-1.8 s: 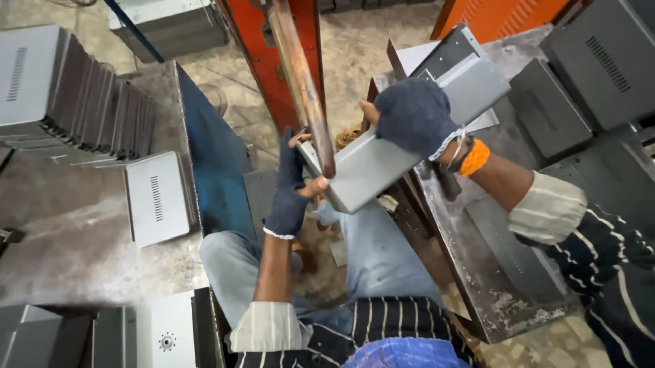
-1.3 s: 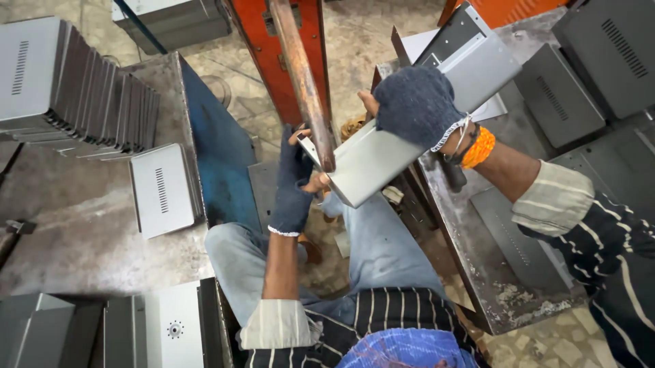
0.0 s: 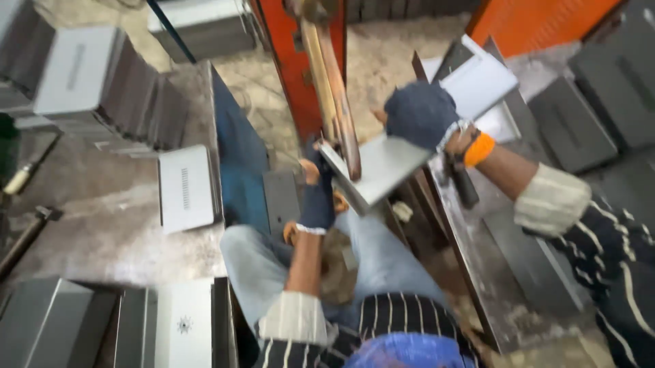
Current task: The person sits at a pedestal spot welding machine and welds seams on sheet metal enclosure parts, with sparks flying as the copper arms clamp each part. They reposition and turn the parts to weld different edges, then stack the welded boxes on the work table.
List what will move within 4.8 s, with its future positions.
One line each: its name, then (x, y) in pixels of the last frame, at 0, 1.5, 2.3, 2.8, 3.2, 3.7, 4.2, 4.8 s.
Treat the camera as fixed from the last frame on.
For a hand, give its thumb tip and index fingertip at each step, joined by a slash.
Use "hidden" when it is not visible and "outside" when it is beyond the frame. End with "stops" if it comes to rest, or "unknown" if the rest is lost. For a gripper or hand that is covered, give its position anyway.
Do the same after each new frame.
grey sheet metal enclosure: (414, 138) (255, 157) (250, 166) (264, 141) (270, 140) (268, 161) (328, 255) (615, 226)
left hand: (305, 151)/(325, 147) (314, 131)/(299, 146) (314, 137)/(299, 147) (322, 121)/(311, 124) (328, 124)/(318, 123) (324, 138)/(309, 148) (409, 218)/(390, 240) outside
right hand: (377, 120)/(399, 127) (355, 188)/(366, 136) (356, 186)/(363, 143) (372, 144)/(370, 116) (374, 145)/(371, 121) (372, 179)/(379, 136) (474, 203)/(442, 188) outside

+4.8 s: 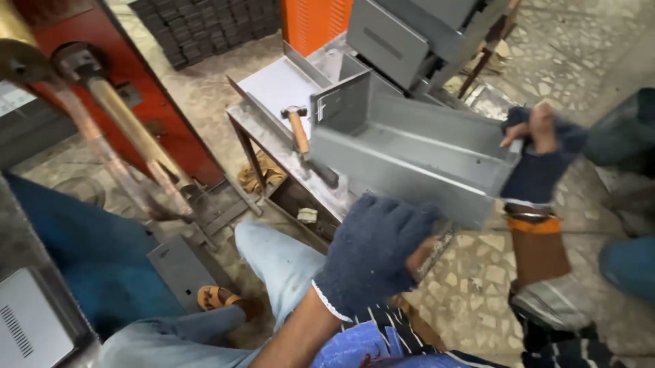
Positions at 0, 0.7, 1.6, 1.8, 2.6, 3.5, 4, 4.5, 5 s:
grey sheet metal enclosure: (409, 148) (433, 153) (443, 171) stops
black-handled flat file: (307, 162) (307, 162) (307, 162) (307, 162) (263, 145) (219, 256) (216, 261) (222, 260) (269, 155)
left hand: (433, 244)/(427, 222) (393, 214)/(405, 182) (367, 208)/(365, 201) (290, 198)/(289, 194) (95, 218)/(108, 215) (133, 188)/(139, 172) (123, 188)/(140, 174) (125, 185)/(140, 173) (147, 217)/(141, 213)
right hand: (541, 114)/(517, 125) (483, 172)/(488, 179) (353, 163)/(356, 156) (303, 164)/(325, 135) (281, 174)/(288, 193) (238, 293)/(230, 303) (224, 282)/(219, 292) (240, 296)/(231, 304) (278, 201)/(282, 195)

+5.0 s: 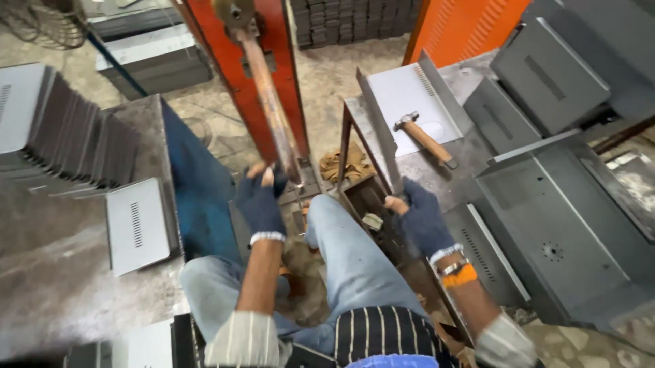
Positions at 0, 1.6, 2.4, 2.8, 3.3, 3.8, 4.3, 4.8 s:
grey sheet metal enclosure body: (148, 350) outside (248, 171) (297, 183) (288, 152) (284, 143) (259, 160) (290, 166)
vented metal end panel: (137, 225) (137, 225) (137, 225) (137, 225) (137, 225) (123, 210) (88, 255) (268, 227)
black-handled flat file: (387, 153) (389, 191) stops
left hand: (267, 171)/(264, 166) outside (276, 257)/(285, 236) (336, 216)/(336, 205) (203, 207)/(195, 211) (138, 219)/(114, 215) (27, 309)/(63, 271) (232, 220)/(262, 230)
right hand: (384, 199)/(387, 195) outside (342, 217)/(334, 218) (356, 196)/(350, 180) (331, 232)/(326, 214) (338, 257)/(333, 238) (329, 214)/(322, 204) (331, 236)/(330, 215)

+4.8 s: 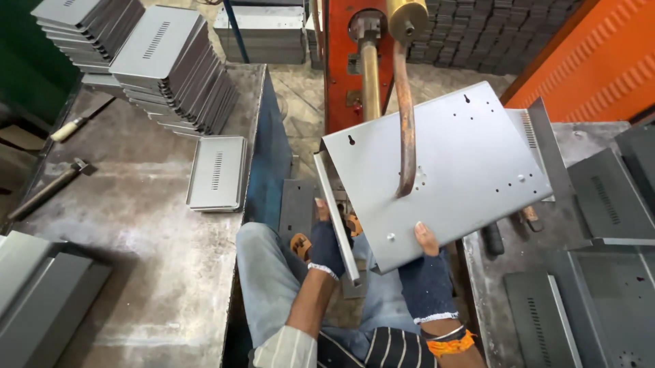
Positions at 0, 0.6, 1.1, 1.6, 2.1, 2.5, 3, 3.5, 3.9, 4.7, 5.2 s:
grey sheet metal enclosure body: (435, 174) (427, 168) (448, 132) (455, 115) (451, 113) (440, 142) (450, 132) (450, 122) (446, 122) (446, 120) (419, 120)
vented metal end panel: (336, 217) (342, 200) (376, 158) (384, 136) (373, 144) (412, 214) (448, 201) (445, 192) (446, 195) (455, 196) (414, 200)
left hand: (317, 200)/(338, 219) (326, 187)/(347, 180) (400, 229)/(354, 156) (402, 205)/(363, 138) (397, 203)/(361, 144) (346, 174)/(348, 145) (372, 176)/(374, 155) (369, 173)/(375, 163) (371, 182)/(373, 175) (382, 198)/(382, 174) (343, 191)/(339, 173)
right hand: (407, 249)/(412, 228) (401, 250)/(405, 226) (440, 189)/(430, 178) (443, 163)/(435, 156) (439, 160)/(430, 154) (475, 187)/(461, 180) (504, 165)/(492, 148) (503, 160)/(487, 155) (502, 157)/(492, 140) (503, 143)/(492, 143) (474, 157)/(459, 152)

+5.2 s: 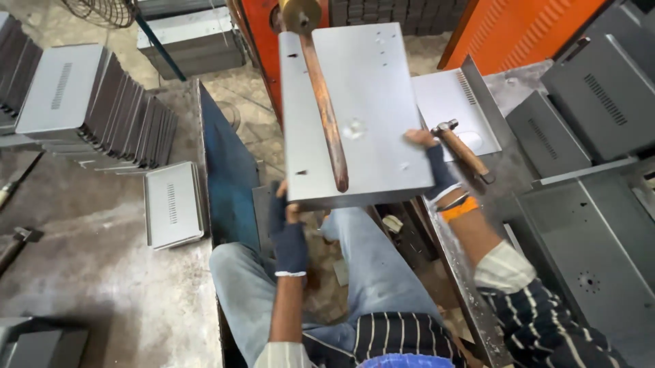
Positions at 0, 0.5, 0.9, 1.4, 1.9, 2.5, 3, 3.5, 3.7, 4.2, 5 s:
grey sheet metal enclosure body: (353, 114) (322, 115) (299, 120) (362, 124) (357, 194) (367, 172) (345, 167) (346, 172) stops
vented metal end panel: (358, 200) (328, 199) (296, 205) (355, 202) (319, 209) (315, 227) (325, 225) (323, 234) stops
wooden-handled ball-peen hammer: (461, 149) (461, 149) (461, 149) (461, 149) (461, 149) (461, 149) (452, 136) (419, 241) (394, 289) (405, 271) (424, 217)
left hand: (295, 203)/(288, 185) (261, 205)/(260, 190) (234, 208)/(243, 206) (319, 196)/(282, 170) (315, 169)/(294, 152) (262, 188)/(288, 186) (269, 198)/(296, 200) (276, 209)/(296, 209) (278, 213)/(296, 210) (282, 217)/(301, 210) (292, 214)/(288, 200)
right hand: (414, 138)/(401, 135) (377, 134)/(354, 132) (361, 140)/(352, 142) (412, 154)/(383, 148) (364, 143)/(364, 132) (440, 93)/(445, 88) (444, 147)/(456, 149) (401, 244)/(419, 210) (390, 289)/(392, 259) (393, 270)/(408, 231) (415, 215)/(412, 199)

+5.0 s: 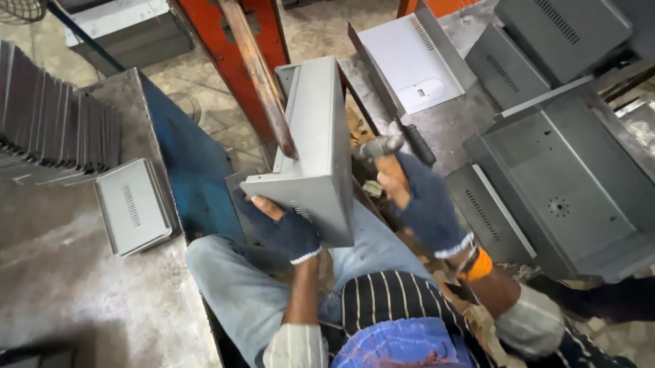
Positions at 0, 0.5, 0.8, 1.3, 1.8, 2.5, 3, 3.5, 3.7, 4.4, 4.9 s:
grey sheet metal enclosure body: (309, 148) (315, 126) (340, 155) (379, 110) (381, 105) (374, 104) (360, 98) (361, 100) (367, 119) (273, 222) (200, 170)
vented metal end panel: (299, 210) (288, 190) (277, 185) (304, 169) (305, 171) (306, 174) (287, 157) (294, 172) (284, 186) (336, 207) (318, 169)
wooden-handled ball-peen hammer: (392, 176) (410, 99) (401, 129) stops
left hand: (256, 197)/(252, 184) (311, 177)/(240, 154) (284, 175)/(256, 133) (311, 168)/(283, 125) (308, 169)/(283, 129) (310, 169)/(282, 133) (261, 145)/(263, 116) (242, 155)/(268, 129) (257, 169)/(261, 143) (248, 184)/(254, 209) (265, 145)/(255, 147)
right hand: (384, 176)/(379, 160) (405, 93)/(411, 92) (325, 130)/(331, 131) (334, 93)/(360, 110) (331, 93)/(358, 103) (330, 95)/(357, 103) (310, 80)/(339, 92) (327, 99)/(341, 97) (312, 117)/(342, 127) (391, 147)/(367, 137) (312, 181)/(311, 122)

